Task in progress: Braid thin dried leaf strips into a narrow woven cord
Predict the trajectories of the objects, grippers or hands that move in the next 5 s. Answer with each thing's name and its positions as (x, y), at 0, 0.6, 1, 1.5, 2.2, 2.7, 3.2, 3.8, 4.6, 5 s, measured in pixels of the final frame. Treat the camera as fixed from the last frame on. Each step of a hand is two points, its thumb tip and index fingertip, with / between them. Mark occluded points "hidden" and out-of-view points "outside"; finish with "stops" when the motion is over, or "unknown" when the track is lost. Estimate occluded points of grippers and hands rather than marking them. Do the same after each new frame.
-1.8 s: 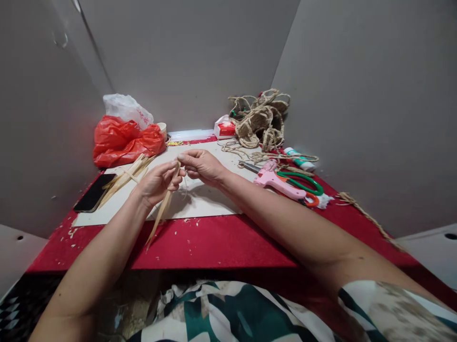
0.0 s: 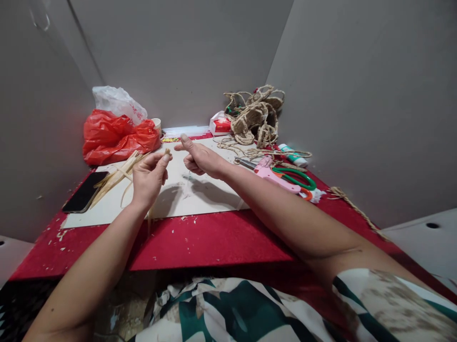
small bunch of dried leaf strips: (150, 211) (152, 219) (146, 209) (158, 208) (149, 222) (161, 202) (152, 201) (164, 206) (164, 204) (158, 210)
left hand: (171, 156)/(172, 159) (172, 162)/(174, 166) (163, 155)/(162, 158) (178, 160)/(177, 164) (177, 171)/(182, 172) (177, 160)/(178, 163) (165, 154)/(164, 160) (183, 165)/(179, 169) (183, 165)/(184, 167) (172, 161)/(172, 168)
right hand: (179, 135)/(171, 152) (173, 155)/(177, 163) (180, 162)/(184, 165) (176, 161)/(183, 167) (186, 162)/(187, 167) (184, 160)/(187, 166) (196, 142)/(199, 149) (185, 162)/(190, 167) (184, 160)/(187, 167) (177, 166)/(178, 174)

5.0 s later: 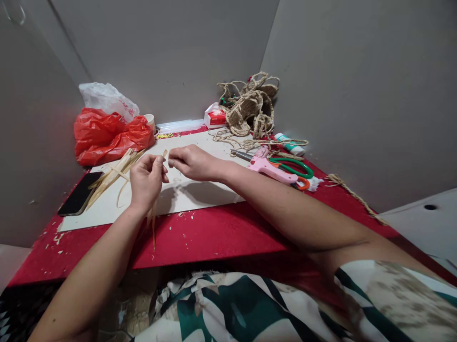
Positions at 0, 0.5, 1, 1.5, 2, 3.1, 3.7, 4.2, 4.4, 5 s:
small bunch of dried leaf strips: (154, 209) (149, 210) (159, 196) (148, 211) (152, 205) (172, 202) (173, 207) (178, 214) (176, 215) (173, 208)
left hand: (164, 158)/(165, 165) (185, 173)/(182, 183) (172, 158)/(170, 162) (164, 158)/(164, 165) (183, 180)/(182, 184) (166, 157)/(170, 166) (176, 169)/(164, 161) (174, 170)/(166, 163) (173, 169)/(165, 164) (168, 164)/(170, 157)
right hand: (170, 163)/(172, 171) (179, 161)/(186, 168) (170, 152)/(177, 161) (168, 162)/(173, 168) (177, 170)/(184, 170) (175, 150)/(184, 162) (171, 158)/(181, 168) (171, 162)/(179, 172) (171, 163)/(177, 174) (172, 167)/(180, 169)

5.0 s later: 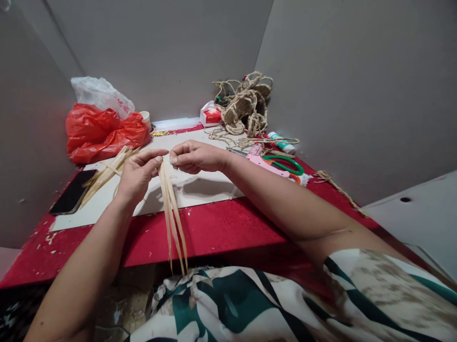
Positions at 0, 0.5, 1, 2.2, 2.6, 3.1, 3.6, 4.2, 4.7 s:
small bunch of dried leaf strips: (170, 204) (181, 199) (187, 197) (162, 210) (157, 201) (169, 199) (169, 199) (164, 172) (125, 200)
left hand: (165, 160)/(167, 154) (172, 164)/(172, 161) (164, 155)/(162, 152) (167, 173)/(171, 175) (171, 161)/(169, 168) (166, 158)/(165, 161) (171, 165)/(167, 166) (169, 164)/(165, 166) (167, 165)/(165, 168)
right hand: (169, 163)/(177, 166) (171, 161)/(177, 160) (169, 149)/(177, 157) (167, 175)/(173, 178) (174, 158)/(165, 153) (174, 160)/(174, 164) (170, 157)/(160, 154) (172, 164)/(166, 160) (171, 165)/(172, 164)

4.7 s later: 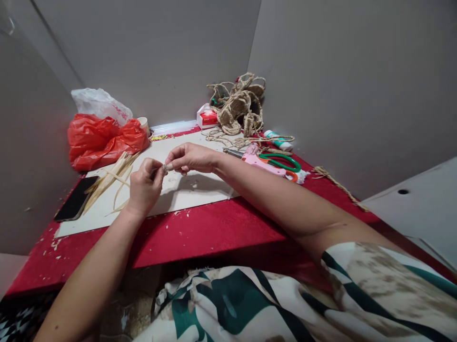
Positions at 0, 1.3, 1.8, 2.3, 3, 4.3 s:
small bunch of dried leaf strips: (124, 204) (147, 193) (145, 193) (159, 200) (164, 198) (147, 206)
left hand: (164, 169)/(162, 172) (159, 164)/(152, 166) (150, 157)/(148, 165) (165, 163)/(163, 173) (132, 150)/(135, 158) (159, 162)/(156, 171)
right hand: (168, 169)/(168, 168) (163, 168)/(166, 171) (165, 156)/(169, 158) (167, 159)/(169, 162) (162, 151)/(169, 155) (161, 158)/(157, 163)

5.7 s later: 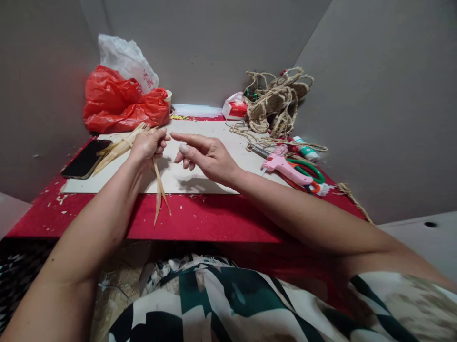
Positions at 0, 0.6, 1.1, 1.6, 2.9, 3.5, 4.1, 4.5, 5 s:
small bunch of dried leaf strips: (159, 180) (144, 167) (145, 163) (157, 177) (179, 164) (191, 144) (193, 140) (193, 141) (197, 142)
left hand: (170, 130)/(166, 138) (140, 117)/(151, 133) (128, 112)/(148, 129) (182, 123)/(187, 142) (199, 132)/(200, 136) (197, 123)/(197, 118) (193, 120)/(192, 115) stops
right hand: (178, 148)/(166, 140) (176, 270)/(157, 228) (148, 276)/(134, 263) (193, 144)/(196, 146) (201, 119)/(209, 121) (198, 113)/(204, 113) (196, 115)/(198, 114) (194, 118)/(196, 115) (198, 119)/(199, 119)

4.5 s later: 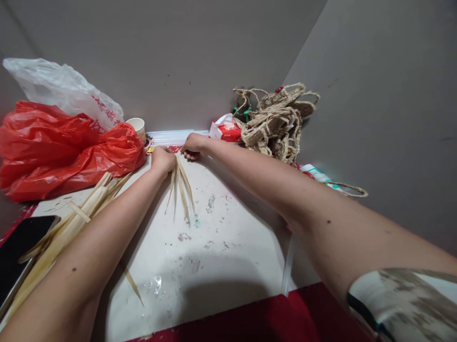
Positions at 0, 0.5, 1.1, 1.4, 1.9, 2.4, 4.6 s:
small bunch of dried leaf strips: (181, 184) (187, 190) (192, 189) (187, 182) (191, 182) (184, 189) (173, 186)
left hand: (175, 161)/(175, 156) (179, 164)/(177, 158) (183, 165)/(180, 162) (182, 165)/(181, 162) (180, 168)/(181, 162) unknown
right hand: (178, 154)/(180, 152) (183, 158)/(186, 160) (184, 170)/(186, 166) (188, 167)/(188, 166) (184, 163)/(184, 166) (183, 165)/(184, 167) (179, 154)/(180, 160)

